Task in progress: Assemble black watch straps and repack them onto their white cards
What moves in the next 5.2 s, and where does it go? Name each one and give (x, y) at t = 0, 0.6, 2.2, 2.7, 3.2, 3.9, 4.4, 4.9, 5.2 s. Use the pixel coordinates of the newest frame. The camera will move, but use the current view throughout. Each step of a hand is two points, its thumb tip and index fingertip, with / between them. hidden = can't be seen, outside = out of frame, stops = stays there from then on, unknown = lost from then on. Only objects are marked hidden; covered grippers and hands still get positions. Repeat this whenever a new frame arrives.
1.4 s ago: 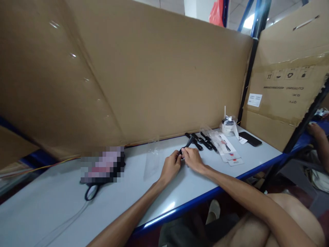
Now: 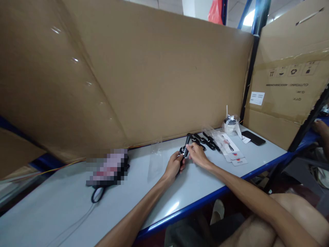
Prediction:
right hand: (187, 143)/(188, 150) (201, 128)/(207, 141) (183, 154)/(191, 165) (178, 154)/(186, 161) (181, 151)/(185, 158) (189, 143)/(191, 152) (185, 145)/(187, 154) (188, 144)/(186, 151) (181, 148)/(181, 150)

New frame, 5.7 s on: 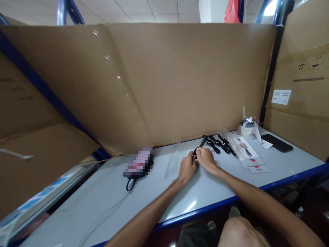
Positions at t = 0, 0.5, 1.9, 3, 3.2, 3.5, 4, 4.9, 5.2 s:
black smartwatch with strap: (196, 154) (195, 151) (204, 153) stops
left hand: (194, 157)/(197, 158) (198, 154)/(196, 157) (199, 154)/(197, 156) (197, 159)/(199, 160) (198, 161)/(199, 164) (196, 164)/(195, 166) (195, 165)/(192, 167) (192, 163)/(191, 165) (193, 163)/(191, 165)
right hand: (198, 149)/(196, 154) (198, 147)/(196, 153) (203, 150)/(203, 154) (205, 148)/(206, 150) (206, 146)/(206, 148) (205, 146)/(206, 148) (209, 139)/(212, 136) (215, 137)/(223, 134) (214, 137)/(222, 133)

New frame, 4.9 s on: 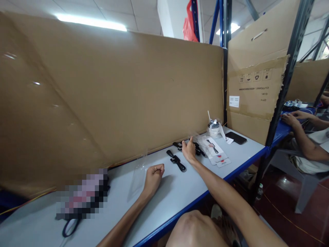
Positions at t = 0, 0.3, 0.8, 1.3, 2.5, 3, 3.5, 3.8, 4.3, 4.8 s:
clear plastic blister tray: (202, 144) (202, 144) (202, 144) (202, 144) (202, 144) (202, 144) (198, 143) (183, 138) (148, 156) (129, 158)
left hand: (161, 173)/(159, 176) (161, 173)/(159, 176) (160, 174)/(159, 176) (160, 174)/(159, 176) (162, 173)/(161, 175) (162, 173)/(162, 175) (163, 173)/(162, 175) (166, 159)/(169, 158) (136, 152)/(153, 146) (109, 156)/(129, 147)
right hand: (184, 141)/(192, 137) (183, 142)/(192, 137) (182, 142)/(190, 136) (191, 131)/(188, 131) (207, 144)/(209, 143) (208, 147)/(205, 146) (204, 146)/(203, 145) (193, 146)/(194, 149) (161, 173)/(166, 179) (187, 163)/(188, 163)

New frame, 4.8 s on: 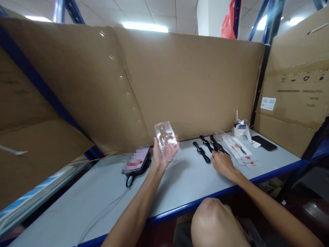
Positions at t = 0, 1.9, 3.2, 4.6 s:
black smartwatch with strap: (202, 152) (189, 155) (188, 156) (191, 147)
clear plastic blister tray: (168, 142) (191, 153) (189, 157) (191, 148)
white printed watch card: (239, 147) (239, 147) (243, 149) (229, 188)
left hand: (156, 138)/(170, 133) (185, 149)/(193, 148) (185, 151)/(194, 148) (183, 143)/(191, 142)
right hand: (212, 158)/(213, 158) (189, 160)/(191, 163) (248, 157)/(254, 157) (252, 219)/(248, 202)

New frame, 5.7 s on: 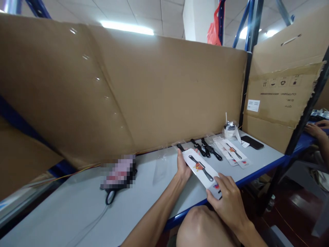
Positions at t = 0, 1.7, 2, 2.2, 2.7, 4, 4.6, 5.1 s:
white printed watch card: (202, 170) (198, 164) (190, 169) (186, 168) (164, 170) (153, 173) stops
clear plastic blister tray: (160, 166) (160, 166) (160, 166) (160, 166) (165, 139) (183, 158) (181, 154) (182, 155)
left hand: (179, 149)/(189, 149) (167, 142)/(166, 144) unknown
right hand: (211, 188)/(211, 178) (200, 171)/(201, 177) (194, 175)/(194, 179) (192, 175)/(190, 167) (172, 178)/(170, 172) (230, 210)/(226, 210) (202, 152)/(201, 152) (203, 143)/(202, 145)

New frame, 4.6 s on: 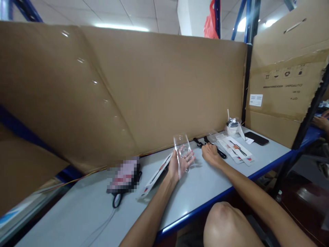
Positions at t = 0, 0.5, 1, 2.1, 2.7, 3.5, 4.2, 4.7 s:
black smartwatch with strap: (200, 145) (200, 141) (209, 134) (195, 160) (196, 162) (199, 162) (202, 146) (191, 152)
clear plastic blister tray: (185, 154) (185, 155) (190, 155) (195, 173) (197, 169) (200, 171) (194, 170) (189, 167)
left hand: (176, 148)/(186, 145) (177, 149)/(187, 147) (191, 155)/(192, 154) (191, 152)/(200, 151) (201, 160)/(199, 154) (202, 171)/(205, 153) (193, 151)/(203, 153) (189, 150)/(196, 150)
right hand: (205, 151)/(204, 151) (206, 141)/(205, 143) (223, 124)/(224, 131) (199, 143)/(198, 142) (199, 145)/(197, 146) (197, 148)/(202, 147) (206, 128)/(209, 131) (193, 158)/(195, 161)

